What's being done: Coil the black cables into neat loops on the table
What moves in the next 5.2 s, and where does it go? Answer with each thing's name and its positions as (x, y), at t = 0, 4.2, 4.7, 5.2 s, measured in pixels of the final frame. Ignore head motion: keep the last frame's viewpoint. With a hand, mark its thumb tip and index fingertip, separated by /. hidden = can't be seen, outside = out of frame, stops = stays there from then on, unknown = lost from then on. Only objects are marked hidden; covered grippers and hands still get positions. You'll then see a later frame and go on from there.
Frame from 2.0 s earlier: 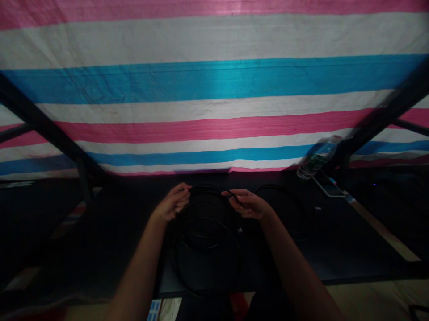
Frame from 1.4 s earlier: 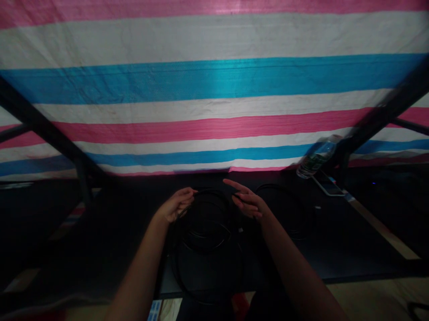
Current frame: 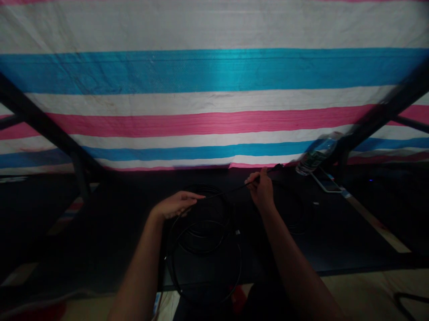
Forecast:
black cable: (204, 245) (166, 270) (220, 273) (233, 289)
left hand: (197, 201)/(205, 197) (111, 221)/(106, 246) (107, 215)/(108, 231) (122, 219)/(118, 238)

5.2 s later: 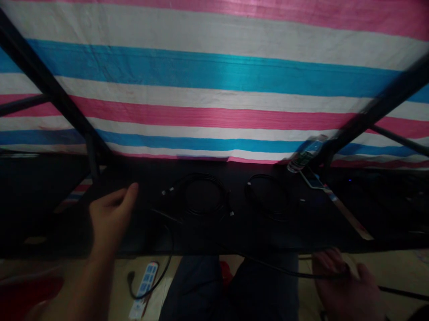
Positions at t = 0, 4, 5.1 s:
black cable: (225, 249) (240, 178) (197, 243)
left hand: (138, 188)/(133, 204) (151, 200)/(156, 205) (223, 228)/(231, 218)

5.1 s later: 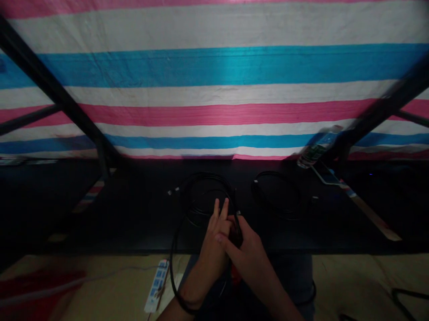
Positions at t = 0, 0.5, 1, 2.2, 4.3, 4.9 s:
black cable: (203, 243) (213, 243) (233, 204) (232, 197) (237, 247) (222, 237)
left hand: (229, 228)/(237, 217) (220, 223)/(227, 215) outside (201, 193)/(206, 193) (229, 226)/(232, 232) (190, 183)/(190, 184)
right hand: (218, 234)/(222, 222) (240, 217)/(234, 214) (268, 190)/(258, 193) (282, 179)/(272, 188) unknown

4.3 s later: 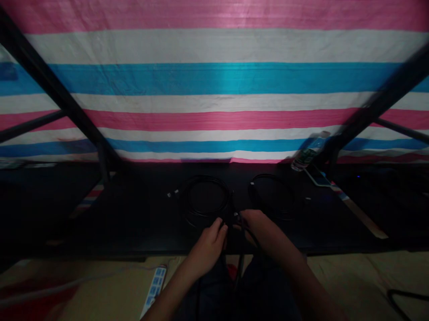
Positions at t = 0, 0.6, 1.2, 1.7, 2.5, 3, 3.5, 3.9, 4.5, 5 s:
black cable: (235, 245) (220, 235) (241, 238) (224, 233) (224, 223) (221, 217) (221, 222) (219, 213) (226, 221) (226, 216)
left hand: (227, 225)/(229, 232) (190, 185)/(189, 186) (226, 203)/(231, 200) (200, 187)/(203, 178) (207, 193)/(203, 198) (189, 187)/(198, 194) (200, 196)/(190, 212) (193, 194)/(195, 198) (196, 198)/(188, 216) (200, 197)/(196, 204)

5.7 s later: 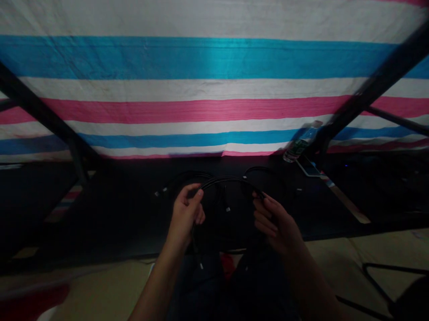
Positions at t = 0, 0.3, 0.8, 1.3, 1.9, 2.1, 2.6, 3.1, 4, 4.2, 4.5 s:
black cable: (229, 214) (245, 209) (266, 184) (270, 189) (266, 185) (265, 185) stops
black cable: (196, 189) (196, 189) (196, 189) (196, 189) (196, 189) (196, 189) (196, 189) (196, 189) (200, 186) (200, 187) (202, 179)
left hand: (206, 191)/(202, 190) (222, 188)/(219, 189) (246, 173)/(244, 168) (252, 186)/(246, 175) (261, 202)/(254, 185) (258, 198)/(254, 185) (255, 204)/(256, 194) (184, 182)/(184, 181) (193, 172)/(191, 167) (194, 171)/(191, 169) (187, 169)/(185, 170)
right hand: (260, 201)/(252, 197) (273, 186)/(272, 183) (284, 176)/(285, 171) (293, 191)/(294, 185) (286, 189)/(287, 185) (289, 191)/(286, 185) (291, 199)/(290, 194) (255, 199)/(251, 194) (210, 176)/(210, 173) (213, 175)/(212, 172) (219, 167)/(220, 165)

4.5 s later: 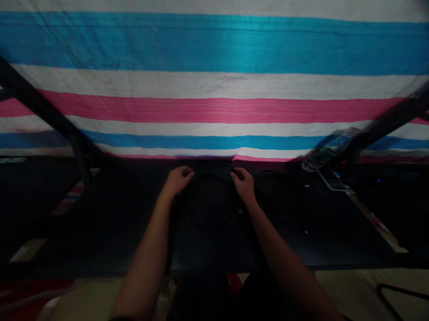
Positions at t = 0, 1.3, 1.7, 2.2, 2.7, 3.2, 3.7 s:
black cable: (212, 188) (213, 178) (231, 214) outside outside (242, 275) (238, 280)
left hand: (195, 173)/(193, 174) (191, 160)/(200, 168) (198, 179)/(209, 183) (222, 293)/(227, 318) (250, 314)/(254, 317) (206, 257)/(203, 249) (188, 241)/(180, 225)
right hand: (231, 173)/(231, 171) (237, 169)/(232, 165) (263, 179)/(245, 180) (280, 319)/outside (271, 292)/(283, 309) (284, 230)/(276, 238) (317, 240)/(312, 248)

